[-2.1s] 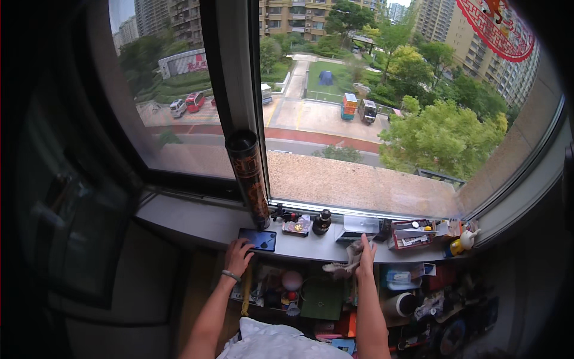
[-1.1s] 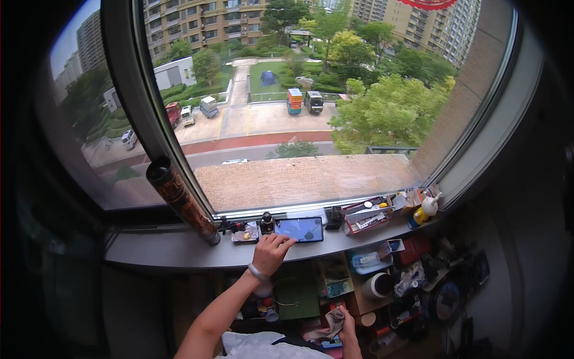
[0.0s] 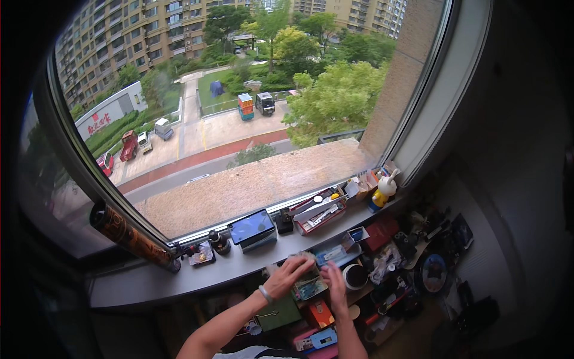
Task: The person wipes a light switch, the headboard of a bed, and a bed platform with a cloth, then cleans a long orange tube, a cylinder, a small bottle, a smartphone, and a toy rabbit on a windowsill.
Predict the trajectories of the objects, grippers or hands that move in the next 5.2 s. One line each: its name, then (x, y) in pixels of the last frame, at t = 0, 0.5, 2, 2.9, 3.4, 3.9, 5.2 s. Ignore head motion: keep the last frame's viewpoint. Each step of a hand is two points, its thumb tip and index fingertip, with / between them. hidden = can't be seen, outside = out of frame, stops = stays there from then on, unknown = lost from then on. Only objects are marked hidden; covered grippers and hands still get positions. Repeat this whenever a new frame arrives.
gray cleaning cloth: (300, 260) (297, 244) (342, 224) (289, 247) (292, 245) (251, 268) (151, 312)
left hand: (297, 276)/(312, 262) (317, 251)/(324, 236) (344, 234)/(352, 224) (291, 261)/(298, 242) (296, 260)/(305, 239) (250, 281)/(259, 261) (149, 316)/(146, 314)
right hand: (331, 270)/(328, 261) (348, 250)/(355, 240) (356, 246)/(355, 241) (355, 244)/(353, 239) (355, 244)/(354, 239) (355, 243)/(358, 234) (300, 293)/(298, 285)

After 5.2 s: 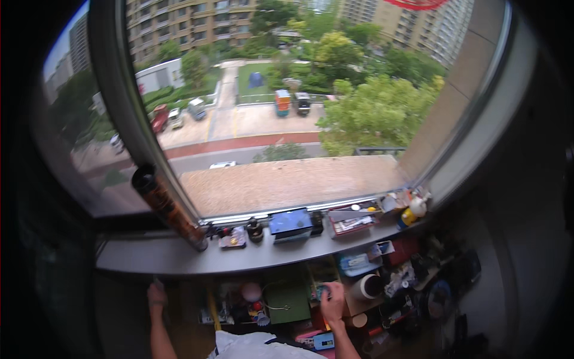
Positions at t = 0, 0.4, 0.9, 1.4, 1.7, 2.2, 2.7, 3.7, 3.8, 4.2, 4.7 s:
gray cleaning cloth: (157, 284) (309, 286) (391, 247) (410, 242) (400, 238) (402, 240) (388, 271) (260, 308) (262, 310) (276, 316) (295, 301)
toy rabbit with yellow shirt: (413, 211) (413, 211) (413, 211) (413, 211) (412, 211) (414, 214) (395, 235) (239, 315) (237, 315) (238, 310) (246, 304)
left hand: (153, 288)/(151, 285) (304, 309)/(308, 291) (279, 267)/(280, 260) (279, 268)/(279, 262) (279, 268)/(279, 262) (279, 270)/(281, 263) (290, 272)/(288, 265) (269, 325)/(248, 290) (267, 326)/(245, 290) (269, 324)/(248, 287) (269, 316)/(252, 282)
right hand: (319, 291)/(318, 284) (312, 286)/(318, 272) (407, 243)/(412, 239) (415, 222)/(421, 227) (398, 220)/(415, 219) (403, 221)/(413, 225) (380, 250)/(394, 244) (255, 315)/(253, 301) (252, 313)/(253, 300) (285, 311)/(279, 293) (301, 296)/(298, 280)

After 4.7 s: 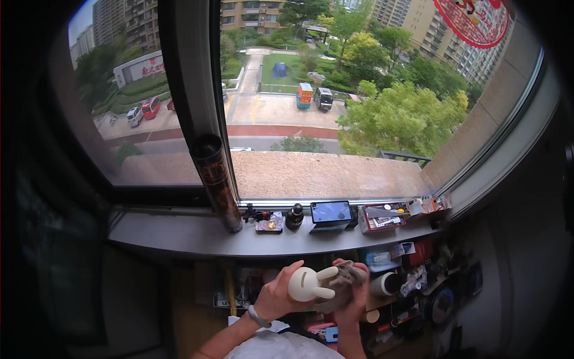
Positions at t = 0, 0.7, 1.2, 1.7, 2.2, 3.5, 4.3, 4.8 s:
gray cleaning cloth: (343, 285) (349, 284) (336, 274) (326, 275) (298, 306) (336, 286) stops
toy rabbit with yellow shirt: (303, 286) (299, 290) (298, 300) (300, 297) (291, 268) (303, 271) stops
left hand: (311, 301)/(302, 266) (311, 307)/(303, 272) (308, 308)/(310, 278) (296, 298)/(306, 276) (289, 269)/(290, 258) (285, 273)/(285, 230) (272, 271)/(281, 234) (280, 272)/(283, 235)
right hand: (349, 281)/(347, 267) (366, 274)/(356, 261) (346, 264)/(343, 251) (321, 273)/(316, 258) (298, 309)/(290, 296) (334, 289)/(321, 279) stops

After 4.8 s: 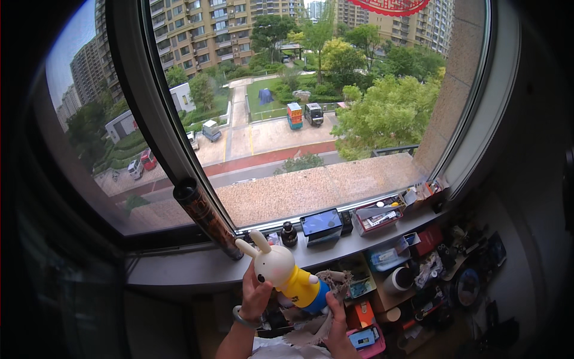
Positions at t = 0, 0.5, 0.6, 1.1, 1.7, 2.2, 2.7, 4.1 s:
gray cleaning cloth: (334, 289) (334, 291) (333, 292) (334, 301) (339, 297) (310, 265) (319, 300) (434, 218)
toy rabbit with yellow shirt: (287, 276) (290, 275) (290, 274) (291, 275) (287, 274) (288, 281) (294, 281) (321, 284)
left hand: (266, 283)/(269, 251) (269, 280)/(271, 248) (270, 279)/(271, 246) (276, 286)/(272, 258) (279, 278)/(291, 262) (305, 299)/(275, 261) (310, 295)/(277, 262) (328, 293)/(308, 269)
right hand: (329, 294)/(322, 284) (328, 294)/(325, 282) (328, 295)/(328, 282) (317, 304)/(339, 286) (344, 305)/(347, 281) (310, 269)/(301, 245) (316, 293)/(317, 272) (437, 217)/(442, 210)

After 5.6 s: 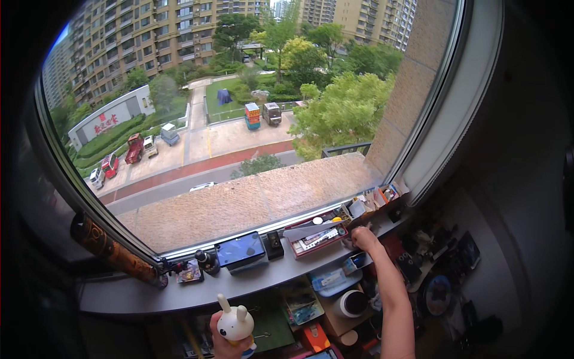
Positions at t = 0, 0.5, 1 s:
gray cleaning cloth: (352, 241) (387, 244) (304, 325)
toy rabbit with yellow shirt: (236, 327) (238, 326) (297, 295)
left hand: (248, 339)/(223, 314) (254, 336)/(227, 311) (308, 302)/(276, 284)
right hand: (355, 240)/(355, 242) (398, 232)/(395, 236) (284, 324)/(304, 298)

